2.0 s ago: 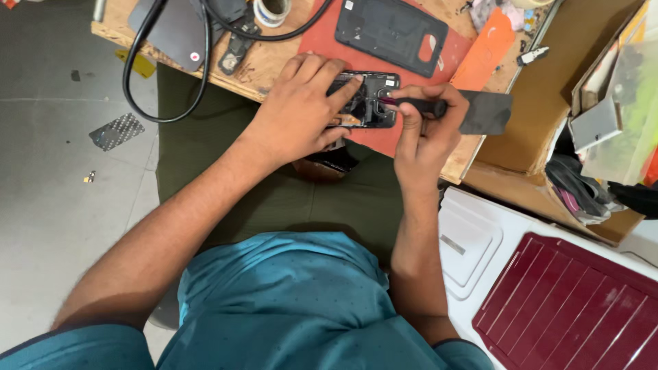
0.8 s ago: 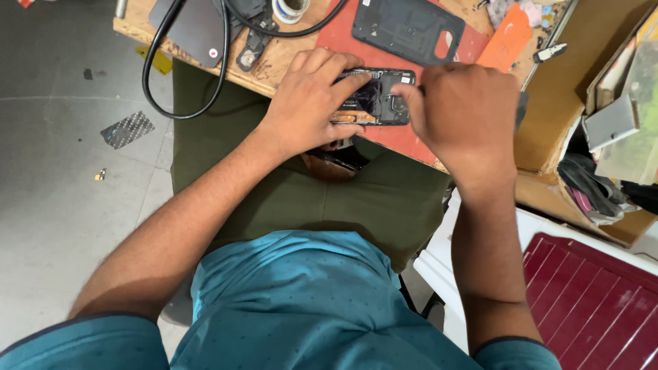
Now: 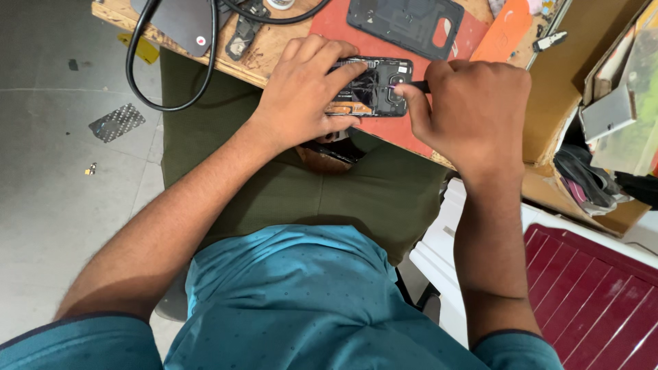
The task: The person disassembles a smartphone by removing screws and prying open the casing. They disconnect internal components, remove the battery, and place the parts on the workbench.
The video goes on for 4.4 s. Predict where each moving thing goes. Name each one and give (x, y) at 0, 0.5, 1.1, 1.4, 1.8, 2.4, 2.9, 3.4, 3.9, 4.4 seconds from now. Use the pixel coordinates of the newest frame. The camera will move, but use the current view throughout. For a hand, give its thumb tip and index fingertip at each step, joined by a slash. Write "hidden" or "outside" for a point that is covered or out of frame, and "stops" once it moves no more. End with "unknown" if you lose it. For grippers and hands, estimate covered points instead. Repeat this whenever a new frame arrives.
black and purple screwdriver: (419, 86) (420, 83) (429, 86) (419, 91) (414, 88) (424, 85) (425, 86) (399, 92) (449, 70) (454, 73)
right hand: (410, 93)/(445, 99) (399, 91)/(435, 83) (403, 84)/(443, 94) (406, 99)/(429, 86) (401, 105)/(422, 85) (401, 91)/(432, 94) (408, 91)/(427, 92) (402, 99)/(401, 89) (448, 77)/(436, 70) (443, 82)/(446, 70)

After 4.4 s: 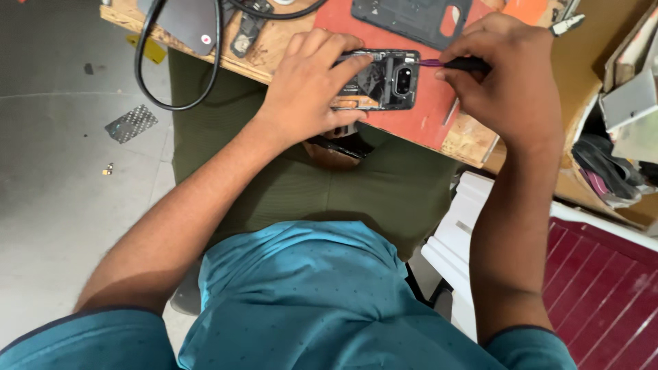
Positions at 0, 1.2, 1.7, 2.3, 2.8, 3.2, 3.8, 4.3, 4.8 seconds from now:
black and purple screwdriver: (459, 64) (458, 67) (457, 70) (455, 71) (429, 70) (438, 69) (489, 84) (461, 97) (455, 89)
right hand: (447, 73)/(450, 61) (441, 68)/(453, 67) (439, 69)/(450, 68) (439, 78)/(445, 69) (447, 69)/(438, 71) (422, 74)/(448, 72) (496, 82)/(542, 80) (469, 100)/(503, 94) (449, 88)/(485, 84)

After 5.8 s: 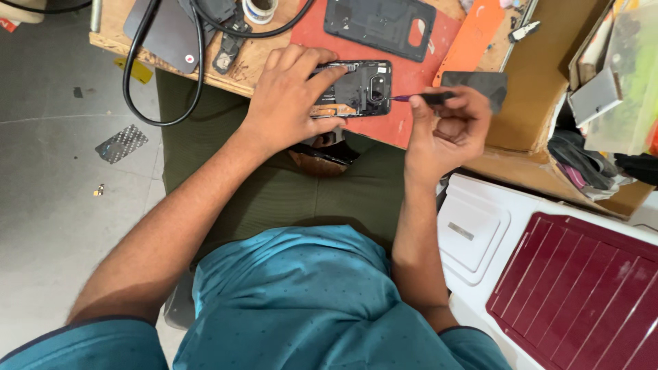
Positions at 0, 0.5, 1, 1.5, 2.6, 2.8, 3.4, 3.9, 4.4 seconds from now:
opened black smartphone: (341, 89) (340, 90) (344, 90) (337, 87) (328, 80) (323, 89) (322, 35) (334, 47) (354, 70)
black and purple screwdriver: (427, 99) (430, 94) (463, 110) (439, 107) (417, 111) (418, 111) (380, 105) (408, 40) (428, 87)
left hand: (335, 127)/(342, 70) (338, 128)/(341, 68) (316, 103)/(334, 74) (329, 62)/(324, 65) (310, 43)/(308, 53) (308, 57)/(301, 62) (290, 10)/(279, 27) (320, 70)/(304, 100) (335, 87)/(333, 117)
right hand: (418, 96)/(452, 103) (420, 95)/(454, 84) (458, 107)/(461, 96) (427, 111)/(439, 93) (393, 111)/(394, 104) (393, 110)/(395, 104) (374, 103)/(376, 100) (404, 43)/(409, 29) (406, 97)/(391, 93)

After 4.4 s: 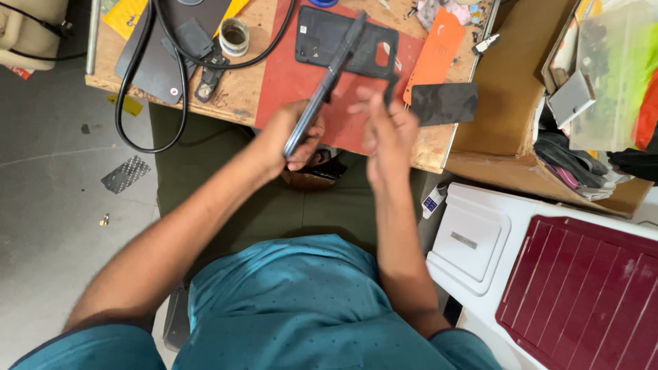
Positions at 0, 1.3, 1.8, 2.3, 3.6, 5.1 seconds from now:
opened black smartphone: (326, 84) (381, 132) (341, 116) (347, 104) (329, 99) (325, 99)
black and purple screwdriver: (390, 95) (397, 133) (428, 133) (467, 52) stops
black motherboard cover with camera cutout: (344, 101) (344, 101) (344, 101) (344, 101) (306, 96) (304, 96)
left hand: (310, 102)/(310, 129) (330, 125)/(323, 149) (317, 120)/(318, 110) (326, 121)/(293, 84) (322, 133)/(274, 79) (317, 126)/(270, 80)
right hand: (377, 105)/(364, 102) (396, 144)/(373, 146) (423, 122)/(412, 129) (463, 68)/(473, 56) (315, 99)/(332, 67) (317, 85)/(321, 84)

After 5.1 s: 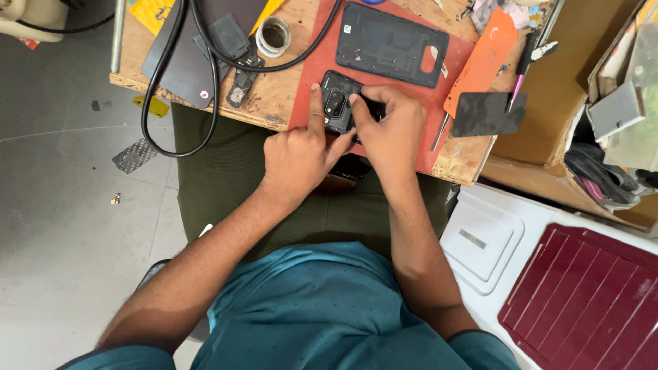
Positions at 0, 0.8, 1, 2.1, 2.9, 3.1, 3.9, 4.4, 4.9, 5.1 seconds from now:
opened black smartphone: (367, 111) (363, 115) (363, 116) (359, 112) (361, 115) (361, 115) (354, 109) (353, 108) stops
black motherboard cover with camera cutout: (343, 104) (341, 105) (344, 105) (342, 103) (323, 92) (296, 82) (283, 76) (280, 72) (283, 73) (286, 73)
left hand: (353, 136)/(308, 85) (357, 139)/(312, 86) (355, 143)/(311, 87) (354, 143)/(311, 85) (318, 119)/(309, 86) (309, 104)/(305, 117) (302, 100)/(307, 115) (305, 96)/(290, 121) (291, 75)/(278, 94) (290, 72)/(272, 92)
right hand: (359, 94)/(362, 93) (360, 81)/(358, 93) (366, 84)/(364, 83) (349, 87)/(350, 98) (326, 58)/(324, 56) (374, 52)/(359, 47) (371, 83)/(370, 75) (360, 88)/(366, 67) (332, 142)/(362, 47) (333, 140)/(368, 45)

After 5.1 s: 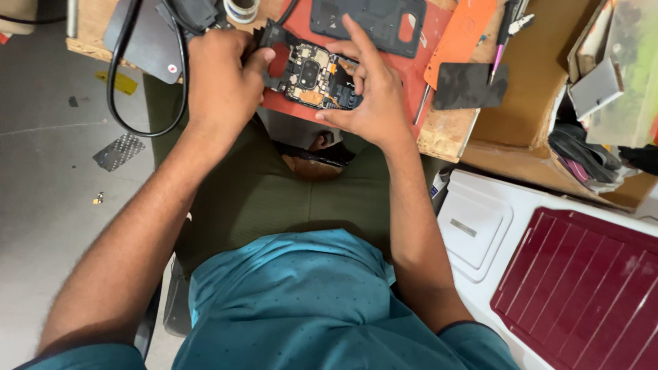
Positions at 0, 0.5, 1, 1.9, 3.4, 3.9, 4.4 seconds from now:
black motherboard cover with camera cutout: (267, 53) (273, 42) (280, 32) (232, 58) (404, 11) (388, 17) (387, 19)
left hand: (270, 49)/(252, 71) (266, 37)/(255, 39) (272, 27)/(266, 19) (230, 52)/(235, 77) (252, 72)/(241, 62) (252, 63)/(241, 57) (251, 65)/(248, 60)
right hand: (318, 122)/(348, 19) (319, 118)/(352, 17) (318, 115)/(353, 14) (315, 117)/(353, 20) (415, 40)/(419, 36) (397, 51)/(398, 49) (396, 55)/(393, 46)

